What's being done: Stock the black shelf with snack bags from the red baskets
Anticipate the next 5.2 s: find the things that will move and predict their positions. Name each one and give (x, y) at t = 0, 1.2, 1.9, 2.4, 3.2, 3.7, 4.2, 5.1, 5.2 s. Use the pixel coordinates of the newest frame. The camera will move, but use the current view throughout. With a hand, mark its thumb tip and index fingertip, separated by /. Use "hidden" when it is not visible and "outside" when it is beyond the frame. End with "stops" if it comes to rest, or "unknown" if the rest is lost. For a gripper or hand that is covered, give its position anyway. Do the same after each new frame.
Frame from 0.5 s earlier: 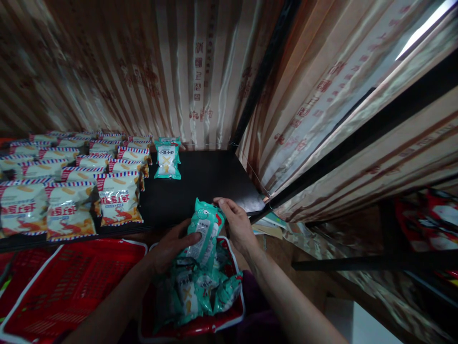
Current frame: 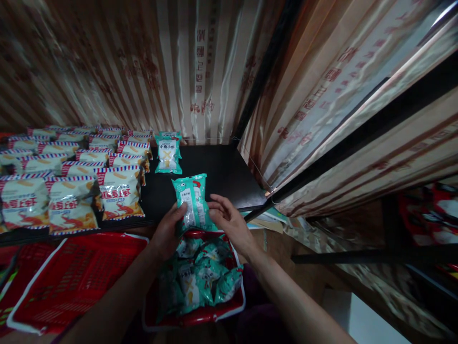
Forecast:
teal snack bag: (193, 204) (194, 199) (206, 191) (206, 198) (198, 188) (178, 169) (168, 165) stops
left hand: (190, 203)/(195, 199) (190, 202)/(196, 201) (194, 208)/(198, 195) (189, 204)/(190, 200) (190, 200)/(184, 197) (169, 186)/(167, 180) (164, 186)/(162, 175) stops
right hand: (210, 211)/(212, 197) (199, 222)/(207, 231) (210, 213)/(216, 192) (213, 205)/(211, 200) (203, 200)/(204, 191) (184, 177)/(184, 174) (173, 173)/(175, 170) stops

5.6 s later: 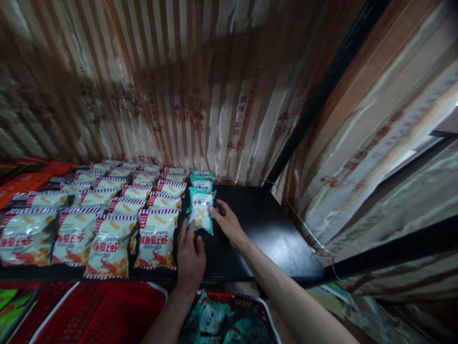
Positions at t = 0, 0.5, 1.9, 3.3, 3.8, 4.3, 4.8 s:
teal snack bag: hidden hidden (213, 328) (234, 333) (242, 315) (238, 340) outside
left hand: (197, 237)/(195, 221) (197, 237)/(196, 220) (216, 343)/(226, 340) (217, 313)/(211, 305) (226, 304)/(223, 280) (227, 300)/(224, 287) (227, 298)/(228, 291)
right hand: (210, 208)/(215, 200) (206, 203)/(211, 193) (267, 310)/(260, 307) (261, 337)/(250, 314) (266, 333)/(258, 312) (264, 335)/(243, 306) (250, 327)/(239, 307)

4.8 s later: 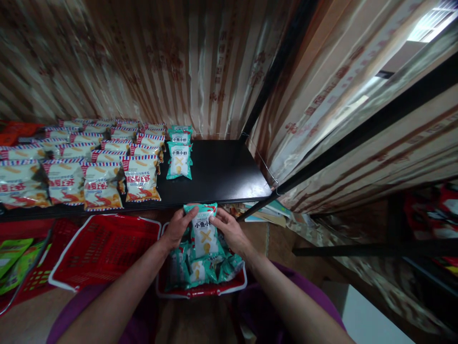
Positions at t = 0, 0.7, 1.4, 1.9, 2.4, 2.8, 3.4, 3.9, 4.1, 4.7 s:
teal snack bag: (204, 230) (209, 227) (218, 218) (222, 220) (216, 208) (204, 196) (207, 200) (217, 202) (216, 206) (202, 208)
left hand: (199, 208)/(202, 208) (207, 219)/(207, 209) (208, 228)/(212, 221) (215, 243)/(216, 220) (215, 214)/(212, 203) (205, 200)/(200, 194) (205, 199)/(204, 194) (211, 204)/(202, 190) (207, 205)/(212, 199) (195, 195)/(197, 195)
right hand: (211, 218)/(207, 213) (219, 212)/(216, 211) (229, 201)/(229, 203) (231, 198)/(230, 202) (232, 201)/(224, 202) (218, 214)/(217, 211) (220, 217)/(221, 211) (226, 228)/(223, 225) (221, 234)/(216, 232) (218, 232)/(218, 221)

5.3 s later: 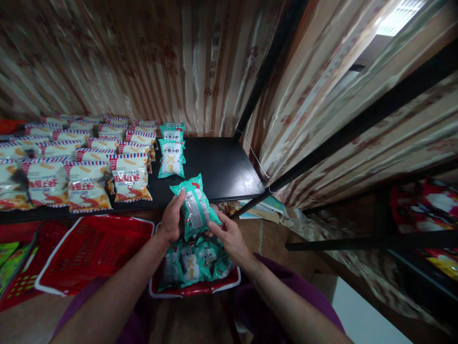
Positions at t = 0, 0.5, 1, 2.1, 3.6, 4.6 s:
teal snack bag: (195, 206) (197, 206) (194, 205) (201, 206) (214, 204) (176, 171)
left hand: (186, 192)/(192, 194) (191, 194)/(193, 193) (189, 193)/(189, 193) (193, 195)/(193, 198) (200, 216)/(196, 197) (170, 189)/(163, 176)
right hand: (207, 222)/(206, 219) (209, 222)/(209, 219) (209, 222)/(207, 219) (207, 226)/(207, 212) (211, 220)/(211, 205) (180, 180)/(183, 169)

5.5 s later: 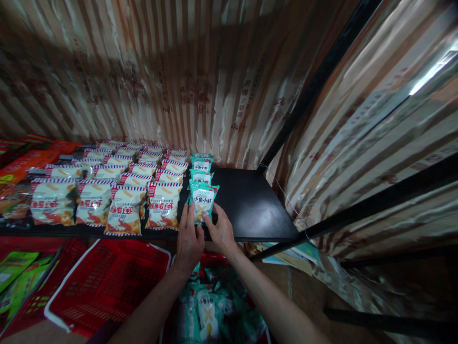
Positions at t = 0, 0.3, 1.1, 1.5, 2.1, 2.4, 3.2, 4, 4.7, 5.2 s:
teal snack bag: hidden hidden hidden hidden hidden hidden hidden (227, 296) (232, 292) (237, 294)
left hand: (197, 224)/(192, 204) (199, 227)/(193, 206) (202, 229)/(196, 208) (201, 231)/(198, 208) (202, 234)/(199, 210) (201, 233)/(198, 211) (214, 256)/(227, 249) (212, 301)/(216, 296) (221, 315)/(229, 299) unknown
right hand: (206, 214)/(208, 203) (207, 214)/(212, 201) (205, 211)/(213, 197) (204, 215)/(213, 199) (203, 213)/(210, 198) (202, 214)/(207, 200) (227, 224)/(228, 212) (235, 261)/(230, 259) (249, 270)/(243, 268) (251, 275)/(246, 275)

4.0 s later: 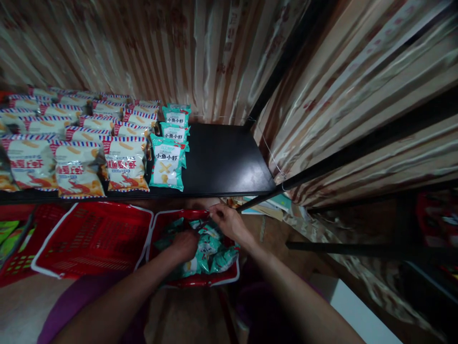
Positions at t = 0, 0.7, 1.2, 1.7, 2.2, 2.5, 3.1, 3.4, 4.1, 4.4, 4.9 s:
teal snack bag: (206, 241) (211, 237) (213, 239) (209, 238) (216, 231) (222, 211) (222, 218) (226, 224) (222, 196) (213, 187) (218, 185)
left hand: (192, 245)/(197, 241) (199, 255)/(208, 242) unknown
right hand: (212, 213)/(208, 212) (225, 220)/(220, 219) (227, 224)/(222, 224) (217, 238)/(210, 218) (225, 239)/(214, 222) (229, 221)/(219, 203) (237, 204)/(225, 194) (238, 196)/(234, 197) (249, 184)/(236, 180) (234, 205)/(228, 192) (229, 207)/(228, 191)

